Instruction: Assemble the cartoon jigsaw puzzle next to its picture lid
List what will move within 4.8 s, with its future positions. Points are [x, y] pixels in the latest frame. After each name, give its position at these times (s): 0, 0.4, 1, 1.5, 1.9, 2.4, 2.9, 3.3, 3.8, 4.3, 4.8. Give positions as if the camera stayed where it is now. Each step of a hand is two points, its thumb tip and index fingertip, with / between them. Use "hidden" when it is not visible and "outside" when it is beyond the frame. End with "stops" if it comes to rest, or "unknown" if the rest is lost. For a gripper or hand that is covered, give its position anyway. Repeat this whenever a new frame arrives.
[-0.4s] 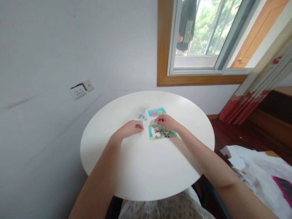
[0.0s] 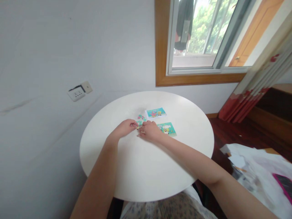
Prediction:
pink and yellow puzzle piece: hidden hidden [144, 125] [157, 129] [156, 131] [156, 132] [158, 133] stops
left hand: [135, 127]/[137, 127] [137, 127]/[138, 128] [144, 128]/[141, 131] [152, 133]/[154, 133] [155, 137]/[154, 134] [155, 136]/[154, 134] [155, 136]/[155, 133] [155, 136]/[157, 133] [149, 128]/[151, 127] [131, 121]/[135, 118] [133, 122]/[133, 121]
right hand: [139, 135]/[140, 132] [141, 132]/[143, 133] [147, 125]/[145, 127] [159, 127]/[160, 129] [158, 130]/[161, 132] [159, 130]/[159, 131] [162, 127]/[161, 128] [161, 132]/[159, 133] stops

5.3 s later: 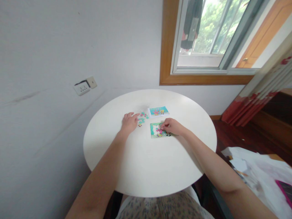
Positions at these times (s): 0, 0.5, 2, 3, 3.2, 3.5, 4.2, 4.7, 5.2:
pink puzzle piece: [143, 114] [143, 114] [143, 114] [140, 117] [140, 117] [139, 117] [140, 117] [157, 119] [161, 120]
left hand: [136, 118]/[138, 114] [141, 121]/[142, 116] [137, 121]/[137, 119] [138, 120]/[138, 117] [137, 120]/[136, 117] [137, 120]/[136, 118] [137, 118]/[138, 117] [158, 121]/[157, 116] [160, 123]/[158, 120]
right hand: [162, 128]/[161, 129] [163, 127]/[161, 129] [154, 121]/[151, 120] [143, 117]/[142, 115] [142, 118]/[140, 116] [141, 118]/[140, 117] [142, 117]/[141, 117] [160, 119]/[162, 125] [164, 120]/[164, 126]

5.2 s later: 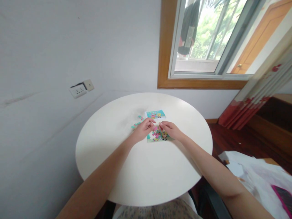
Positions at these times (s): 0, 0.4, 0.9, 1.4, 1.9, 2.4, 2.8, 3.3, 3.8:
pink puzzle piece: [157, 125] [158, 126] [160, 128] [155, 132] stops
left hand: [156, 128]/[155, 124] [159, 129]/[157, 126] [155, 129]/[157, 127] [151, 133]/[152, 133] [152, 136]/[152, 136] [152, 134]/[151, 137] [152, 134]/[150, 138] [153, 135]/[151, 137] [153, 132]/[152, 135]
right hand: [160, 124]/[161, 131] [158, 128]/[161, 133] [162, 127]/[162, 131] [158, 132]/[159, 135] [156, 133]/[157, 135] [156, 131]/[157, 135] [160, 127]/[161, 131] [158, 130]/[158, 132] [158, 134]/[156, 136]

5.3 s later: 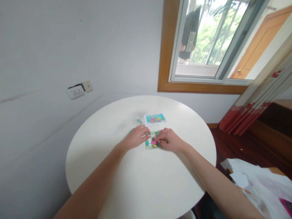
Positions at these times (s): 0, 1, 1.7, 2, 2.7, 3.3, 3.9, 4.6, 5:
left hand: [150, 136]/[149, 136] [142, 130]/[144, 129] [130, 127]/[133, 126] [129, 128]/[131, 127] [132, 129]/[133, 129] [131, 136]/[133, 134] [133, 136]/[134, 135] [131, 138]/[134, 134] [132, 139]/[134, 134]
right hand: [161, 141]/[154, 142] [161, 142]/[153, 142] [162, 141]/[153, 141] [162, 138]/[155, 139] [162, 137]/[155, 138] [164, 135]/[157, 135] [160, 131]/[155, 130] [137, 135]/[136, 135] [137, 136]/[138, 134]

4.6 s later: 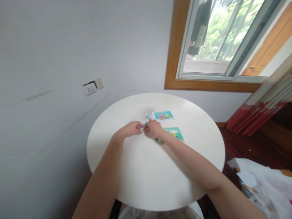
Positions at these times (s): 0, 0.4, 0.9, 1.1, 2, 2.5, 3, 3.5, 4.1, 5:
yellow and black puzzle piece: [142, 130] [143, 130] [143, 130] [142, 130] [158, 123] [172, 130] [173, 133] [173, 134] stops
left hand: [141, 133]/[143, 129] [141, 133]/[143, 129] [142, 133]/[143, 130] [141, 133]/[143, 131] [159, 125]/[156, 129] [172, 130]/[168, 136] [167, 136]/[169, 136] [169, 139]/[170, 138] [169, 139]/[170, 138] [169, 139]/[173, 138]
right hand: [146, 130]/[145, 130] [146, 131]/[147, 129] [147, 131]/[145, 130] [146, 130]/[145, 129] [161, 122]/[162, 126] [172, 129]/[176, 136] [174, 132]/[178, 137] [173, 132]/[176, 137] [172, 134]/[176, 137] [175, 131]/[176, 136]

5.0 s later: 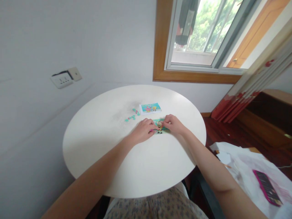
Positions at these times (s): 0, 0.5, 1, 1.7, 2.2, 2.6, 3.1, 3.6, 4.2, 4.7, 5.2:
teal and pink puzzle piece: [130, 118] [130, 118] [130, 118] [130, 118] [130, 118] [128, 116] [146, 120] [150, 121] [151, 121] [151, 122] [147, 127]
left hand: [155, 131]/[159, 130] [155, 131]/[159, 130] [152, 126]/[156, 125] [131, 119]/[127, 117] [131, 118]/[128, 118] [130, 115]/[128, 119] [149, 119]/[147, 120] [150, 127]/[149, 120] [152, 122]/[149, 120] [150, 121]/[148, 125] [147, 127]/[145, 128]
right hand: [162, 123]/[163, 128] [162, 124]/[164, 130] [163, 121]/[163, 126] [163, 122]/[163, 127] [163, 122]/[163, 127] [163, 122]/[163, 127] [158, 121]/[157, 125] [155, 124]/[153, 126] [154, 124]/[155, 126] [154, 123]/[154, 125] [154, 127]/[150, 128]

